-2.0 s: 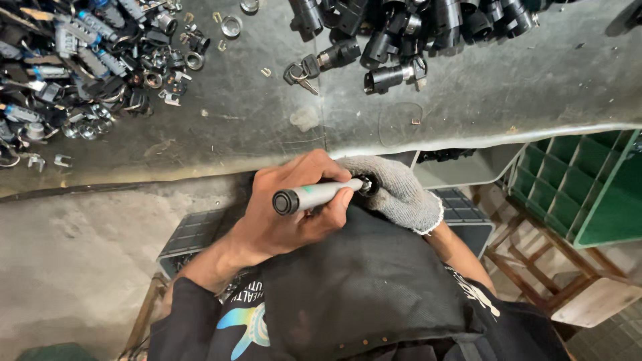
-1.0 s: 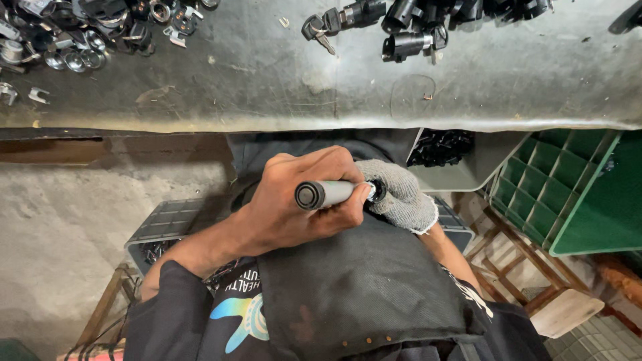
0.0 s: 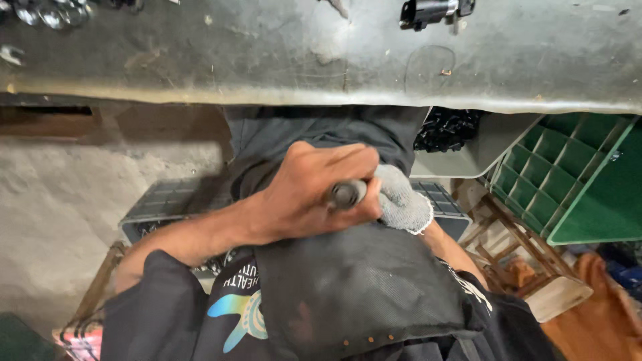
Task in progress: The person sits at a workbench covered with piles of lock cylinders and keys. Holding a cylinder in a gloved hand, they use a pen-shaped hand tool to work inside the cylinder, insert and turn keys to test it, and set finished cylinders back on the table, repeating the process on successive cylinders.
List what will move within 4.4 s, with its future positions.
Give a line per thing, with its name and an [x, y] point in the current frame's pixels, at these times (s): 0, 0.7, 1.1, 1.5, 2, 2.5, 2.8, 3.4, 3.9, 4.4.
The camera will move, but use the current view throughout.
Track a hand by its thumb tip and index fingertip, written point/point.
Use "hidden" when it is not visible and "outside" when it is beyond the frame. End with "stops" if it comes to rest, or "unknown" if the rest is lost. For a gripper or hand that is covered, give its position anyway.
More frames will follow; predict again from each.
silver pen-shaped screwdriver: [349, 193] [339, 190] [344, 193] [343, 188] [356, 160] [379, 173] [363, 150] [319, 184] [305, 170] [361, 155]
left hand: [379, 186]/[356, 179] [380, 181]/[351, 183] [383, 182]/[358, 179] [385, 179]/[356, 175] [383, 176]/[351, 171] [407, 204]/[393, 161] [365, 198]/[402, 160] [320, 210]/[346, 212] [296, 177]/[334, 199] [374, 171]/[366, 193]
right hand: [357, 198]/[347, 190] [363, 201]/[354, 190] [363, 200]/[357, 189] [363, 196]/[359, 186] [357, 195]/[355, 186] [369, 178]/[368, 171] [371, 171]/[371, 165] [374, 178]/[363, 175] [377, 171]/[362, 171] [369, 171]/[369, 178]

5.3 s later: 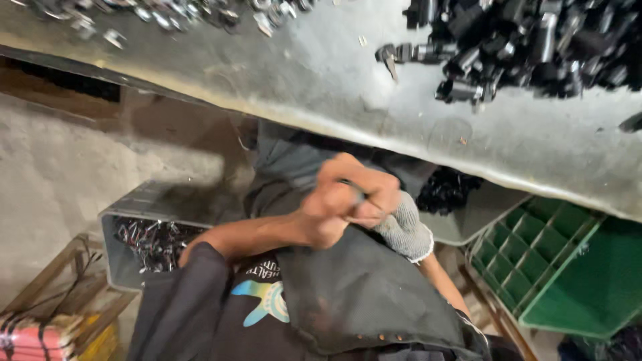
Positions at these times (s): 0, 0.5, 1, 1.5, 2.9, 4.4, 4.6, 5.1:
silver pen-shaped screwdriver: [351, 196] [179, 138] [196, 132] [296, 144] [344, 90] [309, 168] [343, 157] [363, 195]
black lock cylinder: hidden [342, 48] [366, 131] [382, 185] hidden hidden hidden hidden
black lock cylinder with blue core: [429, 53] [429, 53] [429, 53] [429, 53] [386, 80] [413, 179] stops
left hand: [355, 188]/[353, 211] [91, 146]/[184, 148] [139, 126]/[205, 136] [321, 139]/[317, 134] [367, 95]/[380, 70] [344, 151]/[355, 146] [329, 149]/[349, 155] [360, 198]/[376, 179]
right hand: [370, 215]/[368, 203] [332, 48]/[320, 29] unknown

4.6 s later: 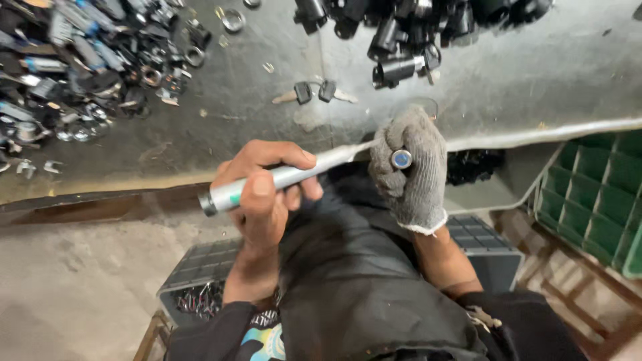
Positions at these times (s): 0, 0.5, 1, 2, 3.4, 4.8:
silver pen-shaped screwdriver: [286, 175] [340, 206] [350, 207] [344, 201] [362, 182] [345, 181]
black lock cylinder with blue core: [401, 159] [404, 154] [395, 153] [377, 147] hidden [387, 148]
left hand: [252, 177]/[301, 169] [340, 209]/[348, 182] [362, 215]/[361, 196] [360, 199]/[358, 189] [365, 188]/[368, 160] [343, 191]/[352, 160]
right hand: [413, 122]/[403, 146] [419, 120]/[411, 136] [386, 135]/[386, 139] [381, 139]/[373, 142] [378, 126]/[378, 124] [356, 130]/[358, 136]

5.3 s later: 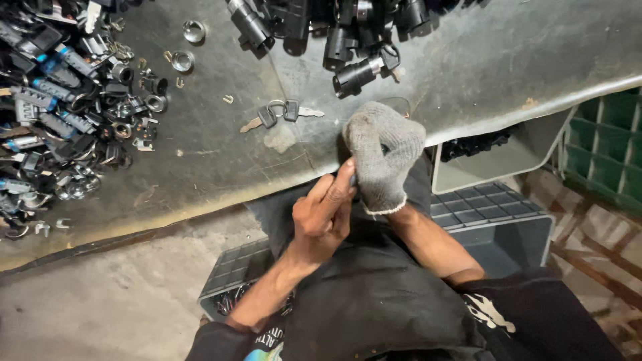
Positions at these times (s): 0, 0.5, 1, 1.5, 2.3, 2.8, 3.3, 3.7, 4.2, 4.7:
silver pen-shaped screwdriver: [348, 183] [335, 178] [327, 186] [343, 183] [317, 176] [321, 175] [316, 164] [311, 149] [301, 141] [303, 135]
black lock cylinder with blue core: [367, 153] [375, 149] [360, 157] [361, 151] [362, 141] [364, 146] [354, 135] [346, 127] [336, 117] [360, 118]
left hand: [346, 186]/[350, 161] [334, 187]/[336, 160] [328, 198]/[328, 168] [343, 186]/[345, 162] [316, 188]/[321, 153] [318, 187]/[327, 151] [318, 175]/[324, 146] [313, 159]/[321, 132] [320, 144]/[320, 126] [316, 140]/[315, 120]
right hand: [355, 128]/[351, 137] [340, 126]/[344, 129] [331, 135]/[332, 137] [351, 127]/[346, 137] [340, 137]/[339, 137] [378, 112]/[367, 111] [329, 121]/[330, 130] [322, 130]/[323, 134] [324, 134]/[317, 111] [344, 101]/[340, 106]

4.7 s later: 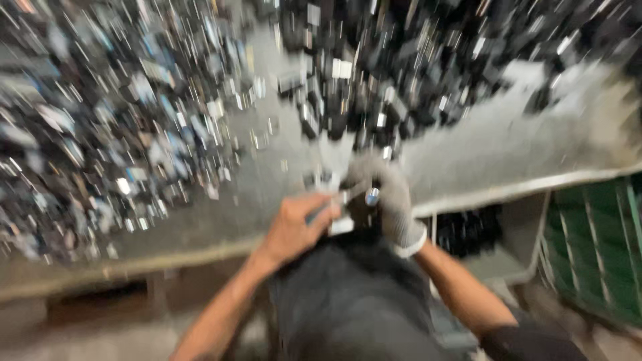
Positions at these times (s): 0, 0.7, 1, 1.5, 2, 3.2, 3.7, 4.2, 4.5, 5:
silver pen-shaped screwdriver: [329, 206] [341, 229] [342, 229] [327, 223] [324, 211] [327, 229] [334, 229] [323, 231] [324, 229] [322, 220]
black lock cylinder with blue core: [371, 197] [379, 214] [371, 211] [361, 207] [358, 192] [358, 207] [367, 208] [355, 215] [357, 216] [359, 198]
left hand: [338, 210]/[338, 197] [348, 235]/[347, 215] [345, 237]/[345, 216] [332, 230]/[330, 211] [326, 217]/[324, 201] [332, 234]/[328, 216] [340, 235]/[335, 216] [323, 241]/[324, 218] [327, 239]/[327, 216] [328, 226]/[325, 207]
right hand: [361, 184]/[358, 187] [372, 191]/[393, 167] [376, 189]/[366, 202] [338, 197]/[341, 204] [336, 175]/[332, 190] [332, 193]/[335, 205] [340, 191]/[341, 198] [329, 196]/[335, 208] [334, 199]/[336, 207] [333, 177]/[332, 183]

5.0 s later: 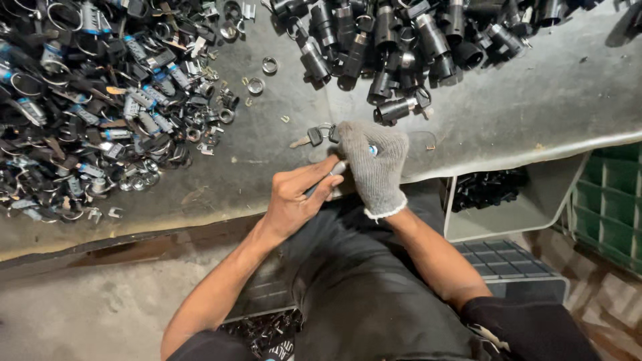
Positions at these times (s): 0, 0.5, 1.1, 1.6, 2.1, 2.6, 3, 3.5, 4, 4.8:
silver pen-shaped screwdriver: [331, 173] [330, 182] [337, 169] [348, 169] [343, 175] [338, 170] [331, 170] [325, 181] [337, 184] hidden
black lock cylinder with blue core: [373, 150] [371, 161] [387, 140] [384, 147] [373, 160] [370, 161] [368, 158] [379, 170] [383, 175] hidden
left hand: [337, 180]/[335, 159] [340, 184]/[341, 164] [339, 176]/[339, 158] [348, 179]/[352, 153] [338, 186]/[348, 161] [342, 176]/[344, 159] [339, 176]/[336, 165] [342, 183]/[340, 175] [351, 188]/[347, 182] [345, 173]/[353, 164]
right hand: [343, 126]/[342, 132] [341, 140]/[354, 155] [356, 119]/[354, 137] [422, 120]/[379, 115] [390, 116]/[361, 157] [370, 114]/[363, 160] [371, 113]/[363, 152] [357, 190]/[357, 184] [354, 202]/[378, 196] [347, 152]/[367, 174]

